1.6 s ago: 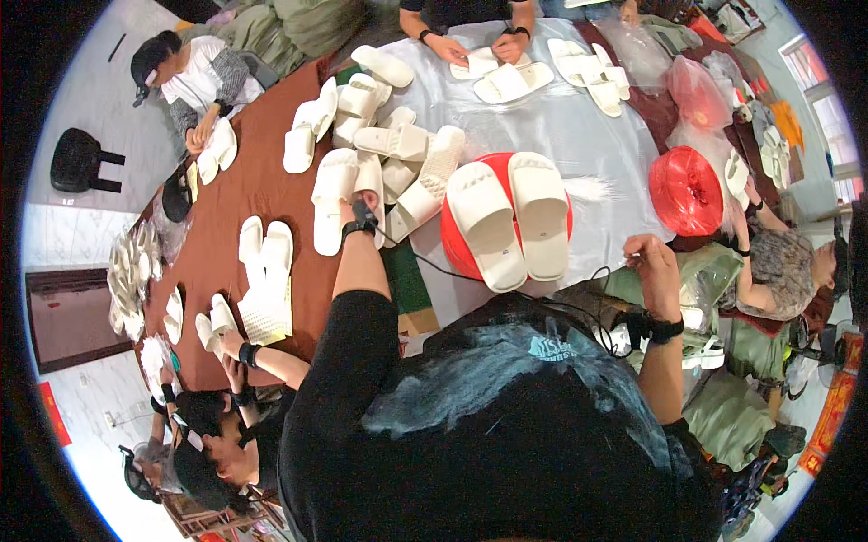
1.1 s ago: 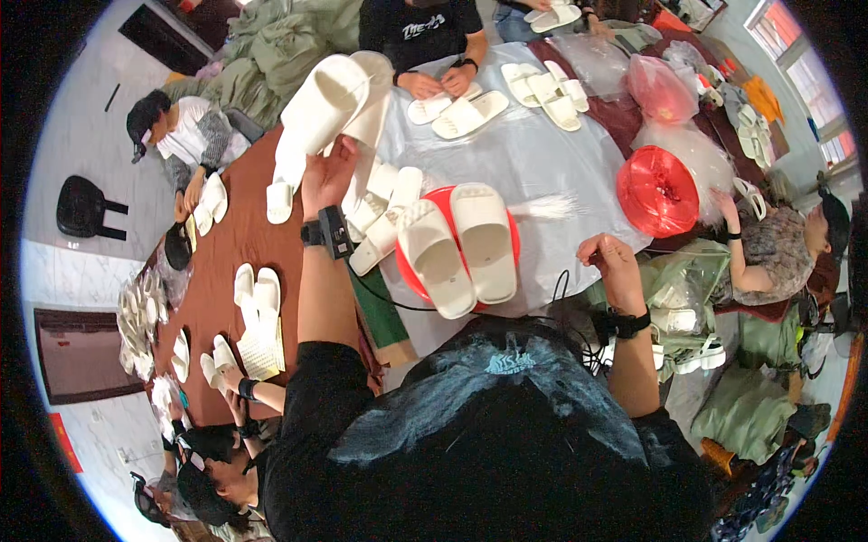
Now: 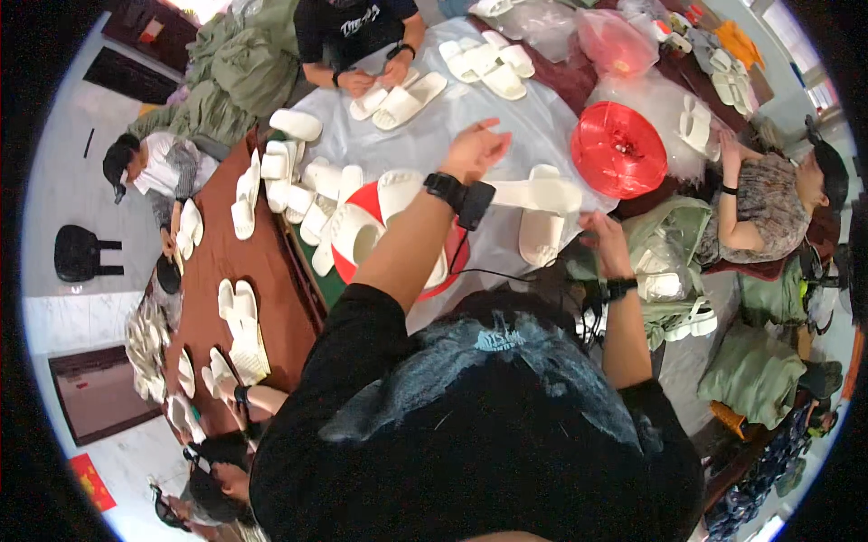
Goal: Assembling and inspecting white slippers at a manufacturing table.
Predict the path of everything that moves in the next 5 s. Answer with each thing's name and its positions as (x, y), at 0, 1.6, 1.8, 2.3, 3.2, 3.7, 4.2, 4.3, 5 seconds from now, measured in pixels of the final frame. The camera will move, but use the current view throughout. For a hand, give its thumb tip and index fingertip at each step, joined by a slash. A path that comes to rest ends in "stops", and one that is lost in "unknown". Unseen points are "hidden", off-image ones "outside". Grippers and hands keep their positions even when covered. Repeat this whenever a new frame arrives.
pair of white slippers: (540, 207) (661, 132) (626, 146) (598, 171) stops
pair of white slippers: (387, 224) (396, 225) (382, 246) (370, 258) stops
thin clear plastic tie: hidden hidden hidden hidden (404, 299) (411, 310) (414, 300) (411, 295) (392, 261)
left hand: (499, 137)/(495, 122) (404, 249)/(392, 232) (392, 260)/(385, 245) (421, 266)/(410, 235) (349, 276)/(372, 289) (392, 287)/(398, 309) (395, 282)/(399, 302) (396, 278)/(401, 298) (371, 260)/(388, 270)
right hand: (598, 212)/(585, 224) (658, 131)/(655, 147) (628, 136)/(626, 152) (515, 155)/(520, 162) (423, 303)/(427, 294) (426, 312)/(433, 303) (433, 302)/(440, 298) (435, 298)/(442, 294) (405, 255)/(417, 251)

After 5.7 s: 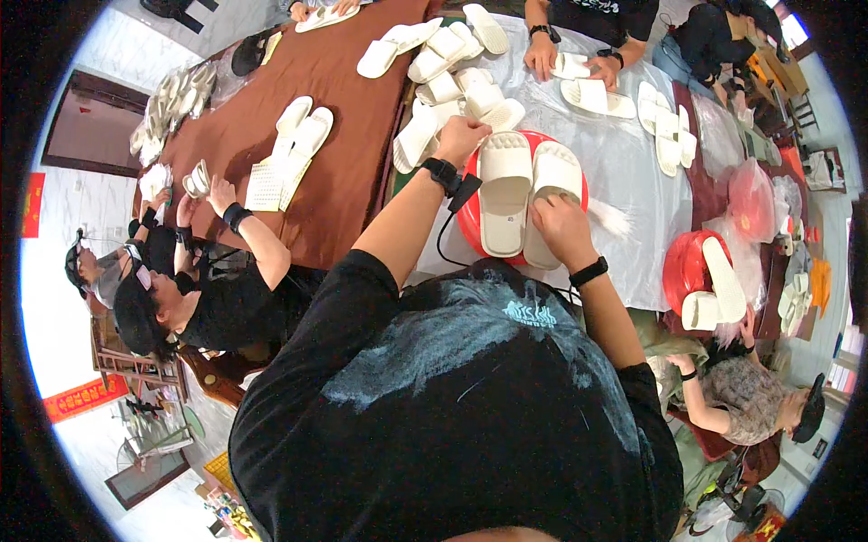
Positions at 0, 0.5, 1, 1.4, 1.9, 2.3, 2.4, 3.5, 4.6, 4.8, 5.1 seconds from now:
left hand: (490, 129)/(485, 135) (542, 137)/(551, 130) (537, 135)/(535, 132) (539, 141)/(539, 139) (529, 140)/(527, 137) (532, 142)/(533, 140) stops
right hand: (535, 213)/(542, 213) (535, 212)/(542, 212) (533, 207)/(540, 200) (539, 145)/(537, 140) (538, 133)/(534, 135) (544, 132)/(540, 132) (545, 132)/(540, 133) (538, 144)/(538, 143) (551, 136)/(546, 135) (548, 139)/(544, 136) (561, 130)/(545, 129)

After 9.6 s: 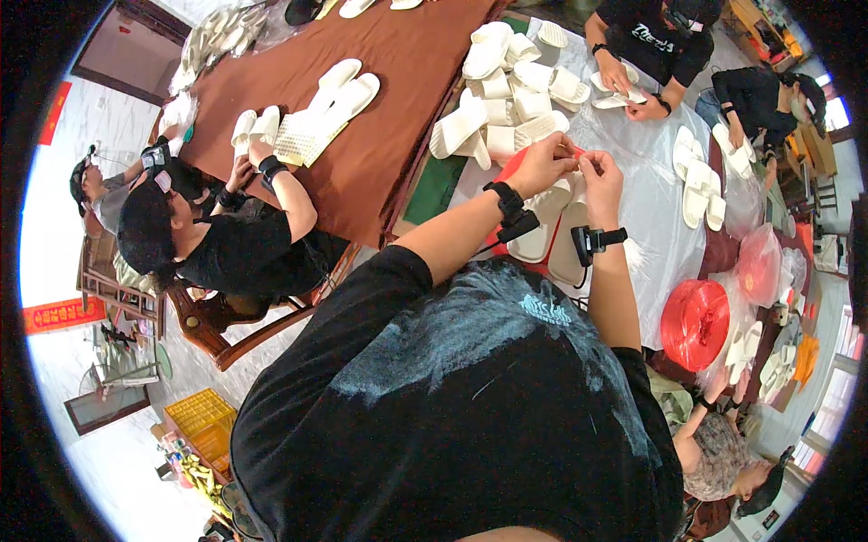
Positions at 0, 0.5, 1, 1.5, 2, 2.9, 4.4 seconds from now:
pair of white slippers: (553, 226) (553, 226) (553, 226) (553, 226) (553, 226) (553, 226) (707, 330)
left hand: (577, 162)/(572, 154) (580, 166)/(580, 161) (581, 163)/(581, 162) (578, 166)/(580, 164) (578, 169)/(579, 168) (570, 159)/(569, 162) (457, 167)/(462, 162)
right hand: (583, 160)/(582, 160) (589, 162)/(590, 164) (592, 162)/(591, 160) (590, 164)/(591, 160) (588, 166)/(588, 164) (602, 163)/(612, 152) (686, 335)/(702, 315)

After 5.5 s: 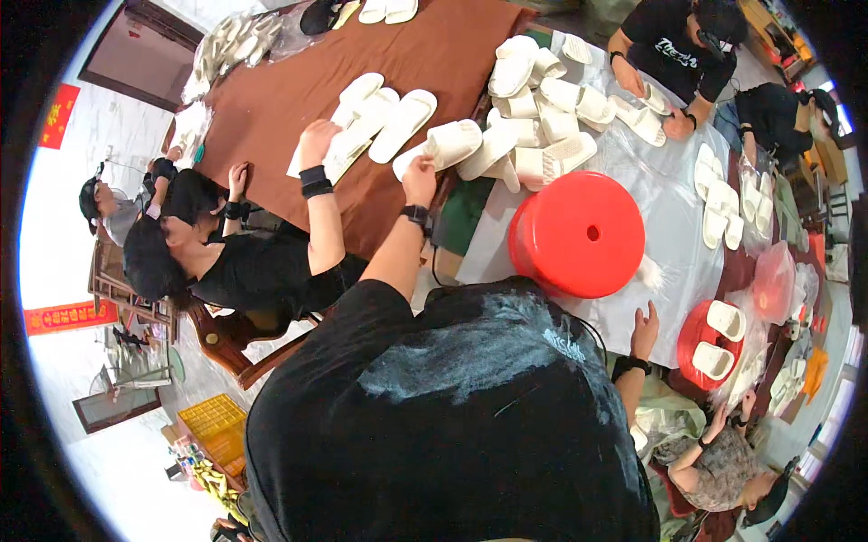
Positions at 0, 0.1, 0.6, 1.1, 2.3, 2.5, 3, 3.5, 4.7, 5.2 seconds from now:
white slipper: (441, 146) (446, 146) (449, 148) (449, 148) (449, 148) (449, 148) (449, 148) (449, 148) (519, 188) (589, 254)
white slipper: (403, 125) (403, 125) (403, 125) (403, 125) (403, 125) (403, 125) (403, 125) (404, 122) (497, 146) (561, 209)
pair of white slippers: (491, 153) (491, 153) (509, 144) (503, 130) (766, 332) (759, 349) (730, 348) (766, 364) stops
left hand: (429, 166)/(430, 158) (425, 157)/(425, 150) (520, 158)/(516, 121) (466, 94)/(468, 77) (593, 247)/(602, 245) (574, 238)/(583, 234) (520, 210)/(526, 206) (403, 151)/(400, 129) (488, 171)/(490, 162) (567, 238)/(563, 233)
right hand: (640, 311)/(650, 302) (640, 312)/(651, 303) (629, 322)/(642, 313) (641, 324)/(656, 313) (760, 332)/(763, 324) (758, 353)/(759, 351) (705, 337)/(716, 340) (661, 345)/(669, 342) (621, 306)/(621, 302) (632, 224)/(636, 214)

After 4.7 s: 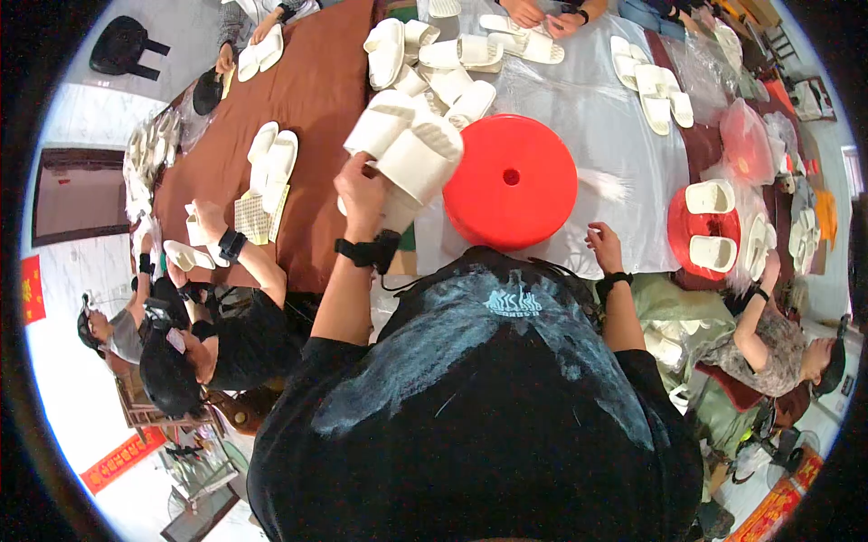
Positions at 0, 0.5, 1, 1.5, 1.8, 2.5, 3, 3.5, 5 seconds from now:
white slipper: (414, 169) (517, 197) (523, 178) (532, 175) stops
white slipper: (376, 141) (465, 169) (465, 159) (473, 154) stops
thin clear plastic tie: hidden hidden hidden (656, 161) (663, 196) (530, 272) (520, 234) (503, 202) (473, 192)
left hand: (380, 168)/(378, 159) (486, 193)/(479, 190) (495, 179)/(484, 173) (494, 195)/(488, 177) (535, 211)/(534, 203) (510, 209)/(517, 234) (488, 207)/(490, 236) (483, 179)/(484, 203) (462, 169)/(460, 166)
right hand: (590, 230)/(589, 226) (568, 145)/(568, 134) (563, 146)/(565, 151) (664, 163)/(664, 158) (681, 192)/(685, 186) (561, 282)/(563, 271) (548, 230)/(547, 227) (525, 210)/(525, 216) (494, 232)/(488, 216)

